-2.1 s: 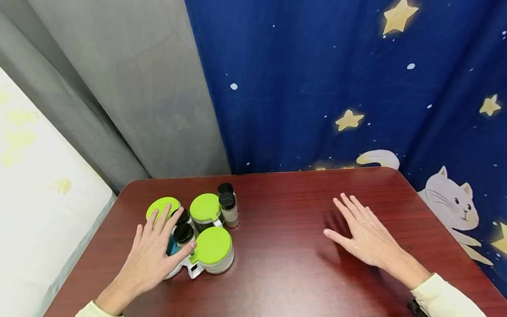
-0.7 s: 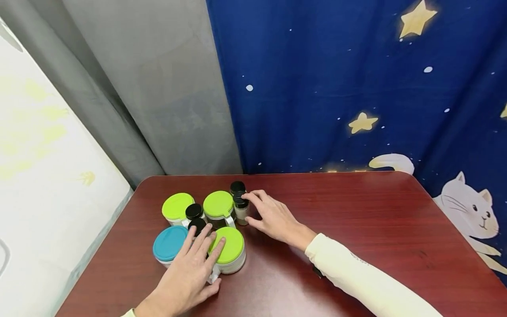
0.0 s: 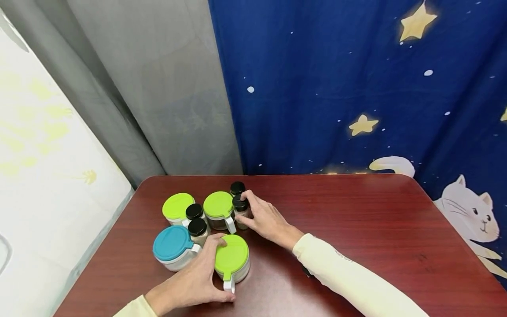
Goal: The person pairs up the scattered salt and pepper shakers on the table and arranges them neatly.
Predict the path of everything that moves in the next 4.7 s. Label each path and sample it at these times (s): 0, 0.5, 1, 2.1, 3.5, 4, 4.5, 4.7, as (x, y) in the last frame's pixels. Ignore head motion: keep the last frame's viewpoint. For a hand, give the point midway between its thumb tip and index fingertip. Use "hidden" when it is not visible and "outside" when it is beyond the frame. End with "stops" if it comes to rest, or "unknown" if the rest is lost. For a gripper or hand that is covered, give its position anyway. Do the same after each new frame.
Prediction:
green-lidded seasoning pot: (233, 258) (239, 257) (263, 236) (320, 207) (356, 196) (356, 195) (350, 199) (350, 199)
round black-capped shaker: (242, 211) (263, 216) (289, 217) (341, 200) (375, 191) stops
left hand: (229, 270) (239, 267) (262, 244) (318, 215) (352, 202) (353, 201) (344, 184) (333, 178)
right hand: (235, 209) (254, 212) (283, 211) (335, 194) (371, 185) (373, 186) (394, 171) (385, 167)

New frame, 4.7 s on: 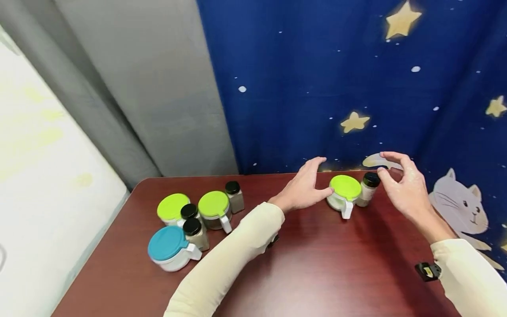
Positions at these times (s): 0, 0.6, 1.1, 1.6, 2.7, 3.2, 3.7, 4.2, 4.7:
blue-lidded seasoning pot: (170, 248) (170, 248) (170, 248) (173, 245) (174, 253) (178, 256) (204, 263) (241, 245) (269, 216)
square shaker with beige seasoning: (196, 234) (196, 234) (196, 234) (196, 234) (199, 241) (204, 244) (232, 253) (266, 237) (292, 212)
left hand: (325, 174) (269, 183) (152, 198) (178, 240) (176, 256) (180, 261) (208, 268) (243, 250) (270, 220)
right hand: (375, 162) (301, 174) (213, 218) (190, 232) (191, 239) (196, 242) (224, 252) (259, 235) (286, 208)

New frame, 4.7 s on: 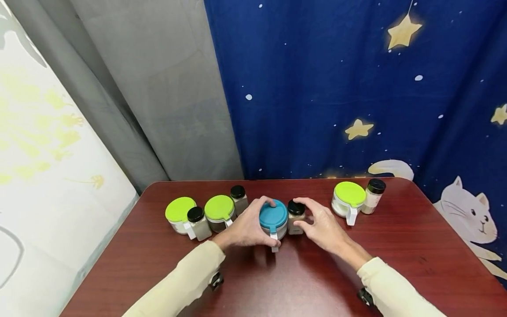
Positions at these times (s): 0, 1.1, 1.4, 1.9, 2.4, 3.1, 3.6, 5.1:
blue-lidded seasoning pot: (273, 219) (290, 195) (290, 194) (285, 195) stops
square shaker with beige seasoning: (295, 217) (308, 193) stops
green-lidded seasoning pot: (181, 215) (181, 215) (181, 215) (181, 215) (181, 215) (181, 215) (182, 213) (186, 240)
square shaker with white seasoning: (199, 224) (199, 224) (199, 224) (199, 224) (199, 224) (199, 224) (196, 221) (209, 235)
left hand: (274, 224) (287, 198) (287, 198) (282, 174) (241, 169) (172, 209) (183, 225) (184, 251)
right hand: (289, 212) (302, 188) (303, 187) (292, 172) (256, 181) (199, 206) (194, 224) (201, 231)

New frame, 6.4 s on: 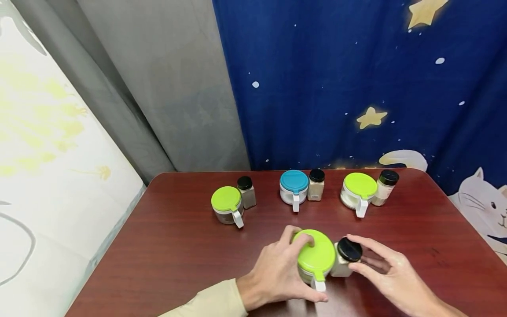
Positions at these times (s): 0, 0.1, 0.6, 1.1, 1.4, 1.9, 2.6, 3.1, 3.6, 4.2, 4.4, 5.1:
green-lidded seasoning pot: (314, 257) (324, 254) (363, 240) (384, 238) (385, 233) (382, 231) (376, 232) stops
square shaker with white seasoning: (345, 257) (355, 254) (391, 241) (412, 234) (411, 230) stops
left hand: (316, 269) (326, 267) (367, 251) (389, 247) (389, 243) (385, 241) (327, 235) (258, 224) (227, 211) (232, 204) stops
right hand: (344, 251) (355, 249) (393, 236) (412, 228) (412, 224) (411, 223) (398, 207) (348, 218) (282, 202) (239, 190) stops

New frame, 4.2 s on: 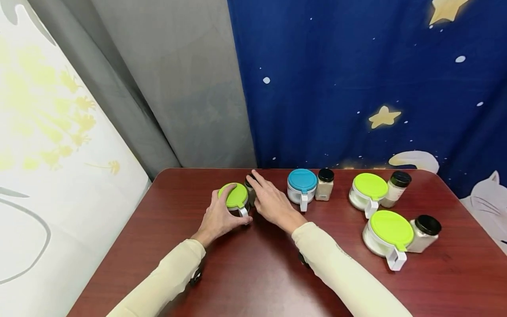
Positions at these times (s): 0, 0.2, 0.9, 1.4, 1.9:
green-lidded pot with dark seasoning: (234, 200) (234, 200) (234, 201) (241, 213) (274, 232)
square shaker with dark pepper: (251, 193) (252, 194) (254, 196) (264, 210) (300, 228)
left hand: (239, 201) (238, 202) (237, 203) (245, 217) (277, 236)
right hand: (247, 187) (244, 191) (245, 191) (255, 203) (289, 219)

